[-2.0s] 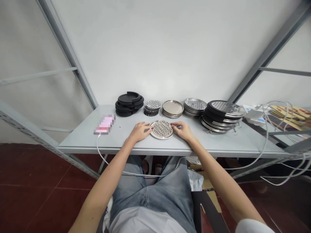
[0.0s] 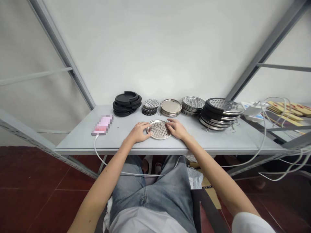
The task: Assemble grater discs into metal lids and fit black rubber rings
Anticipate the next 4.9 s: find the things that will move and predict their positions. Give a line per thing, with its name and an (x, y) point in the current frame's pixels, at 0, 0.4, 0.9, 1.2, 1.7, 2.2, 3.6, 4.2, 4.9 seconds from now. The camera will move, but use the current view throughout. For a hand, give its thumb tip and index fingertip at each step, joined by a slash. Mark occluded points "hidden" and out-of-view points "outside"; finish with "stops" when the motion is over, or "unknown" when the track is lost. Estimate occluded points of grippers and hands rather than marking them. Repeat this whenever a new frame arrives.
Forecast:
shallow round metal tray: (159, 130) (159, 129) (156, 125) stops
spiked metal grater disc: (159, 129) (159, 129) (156, 125) stops
left hand: (152, 133)/(152, 126) (153, 134)/(152, 125) (147, 125)/(146, 122) (146, 123)/(149, 118) (155, 129)/(151, 117) (156, 130)/(152, 118) (156, 131)/(152, 119) (156, 130)/(152, 119) (156, 134)/(152, 117)
right hand: (168, 125)/(165, 125) (167, 125)/(163, 123) (165, 122)/(164, 123) (162, 118)/(163, 123) (162, 119)/(162, 123) (164, 120)/(162, 118) (162, 121)/(160, 121) (162, 120)/(160, 123) (169, 119)/(166, 117)

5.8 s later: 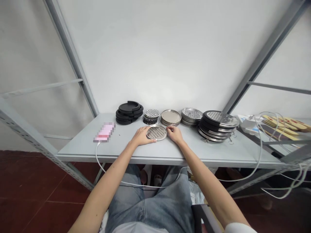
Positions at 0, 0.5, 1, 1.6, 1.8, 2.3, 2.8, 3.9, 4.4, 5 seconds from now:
perforated metal lid: (192, 113) (192, 113) (191, 112) (189, 109) (189, 104) (159, 123) (158, 127) (157, 132) stops
left hand: (156, 142)/(152, 126) (156, 142)/(151, 128) (156, 142)/(151, 129) (156, 143)/(152, 125) (156, 143)/(151, 124) (156, 139)/(148, 120) (156, 142)/(145, 118) (156, 143)/(151, 128) (156, 143)/(151, 128) (156, 143)/(150, 126)
right hand: (168, 129)/(165, 129) (171, 126)/(168, 124) (187, 116)/(185, 116) (190, 110)/(188, 111) (190, 106)/(188, 106) (172, 119)/(170, 121) (169, 125)/(169, 121) (164, 129)/(164, 129) stops

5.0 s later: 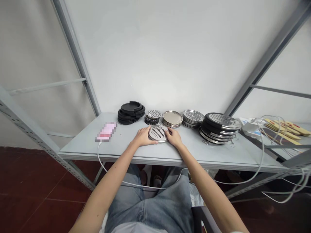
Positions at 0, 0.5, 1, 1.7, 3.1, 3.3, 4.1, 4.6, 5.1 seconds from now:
left hand: (158, 144)/(152, 126) (158, 143)/(153, 128) (157, 144)/(154, 128) (157, 144)/(154, 128) (157, 142)/(154, 128) (156, 137)/(153, 127) (148, 127)/(148, 123) (154, 132)/(151, 123) (152, 131)/(153, 126)
right hand: (165, 130)/(165, 130) (166, 130)/(166, 128) (165, 131)/(166, 128) (166, 131)/(167, 128) (169, 131)/(166, 131) (170, 129)/(166, 130) (165, 131)/(167, 126) (165, 131)/(165, 128) (165, 131)/(167, 124)

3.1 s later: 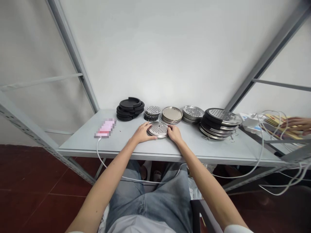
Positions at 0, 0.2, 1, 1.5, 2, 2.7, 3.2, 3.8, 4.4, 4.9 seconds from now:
left hand: (156, 139)/(153, 124) (156, 133)/(152, 124) (147, 123)/(147, 119) (153, 128)/(150, 119) (151, 127)/(152, 123) (152, 130)/(151, 119) (154, 131)/(155, 124) (155, 132)/(154, 122) (150, 128)/(152, 123) (153, 130)/(156, 125)
right hand: (168, 127)/(165, 127) (170, 125)/(165, 126) (164, 127)/(166, 122) (164, 127)/(164, 124) (164, 128)/(166, 120) (163, 129)/(163, 127) (163, 129)/(164, 121) (163, 128)/(165, 125) (163, 128)/(162, 125) (160, 130)/(159, 124)

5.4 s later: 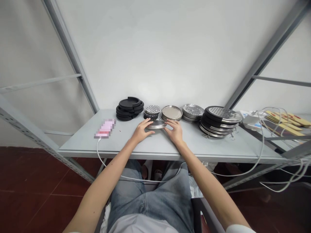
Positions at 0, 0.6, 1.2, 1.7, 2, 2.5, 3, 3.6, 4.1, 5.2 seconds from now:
perforated metal lid: (156, 124) (156, 125) (157, 125) (158, 125) (157, 125) (157, 125) (156, 128) (157, 129) (157, 130) (162, 129)
left hand: (155, 131)/(154, 122) (154, 130)/(156, 125) (155, 132)/(157, 124) (155, 133)/(156, 125) (154, 131)/(155, 124) (154, 133)/(155, 125) (154, 131)/(155, 128) (154, 133)/(153, 126) (156, 134)/(156, 126) (139, 107)/(136, 104)
right hand: (164, 126)/(164, 123) (163, 128)/(162, 122) (163, 129)/(162, 125) (165, 128)/(163, 124) (163, 129)/(163, 123) (159, 131)/(160, 124) (156, 136)/(158, 131) (164, 126)/(162, 129) (160, 130)/(161, 123) (164, 128)/(164, 125)

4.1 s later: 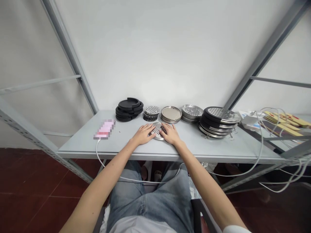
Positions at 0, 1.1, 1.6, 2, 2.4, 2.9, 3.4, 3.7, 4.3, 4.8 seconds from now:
perforated metal lid: (156, 131) (161, 130) (161, 130) (161, 130) (161, 130) (161, 130) (161, 130) (161, 129) (165, 130) (167, 131)
black round rubber cover: (129, 104) (129, 104) (130, 103) (131, 103) (131, 104) (141, 102) (142, 105) (147, 120) (146, 129) (145, 129)
left hand: (155, 134)/(156, 127) (139, 108)/(136, 105) (137, 106)/(134, 104) (138, 106)/(136, 104) (141, 108)/(136, 104) (142, 107)/(142, 103) (142, 109)/(144, 104) (140, 125)/(143, 121) (140, 138)/(145, 128) (144, 139)/(150, 135)
right hand: (160, 130)/(160, 124) (164, 129)/(163, 126) (164, 129)/(163, 125) (163, 129)/(163, 126) (164, 129)/(163, 126) (164, 129)/(163, 125) (163, 129)/(163, 126) (164, 129)/(163, 126) (170, 130)/(167, 126) (171, 129)/(169, 127)

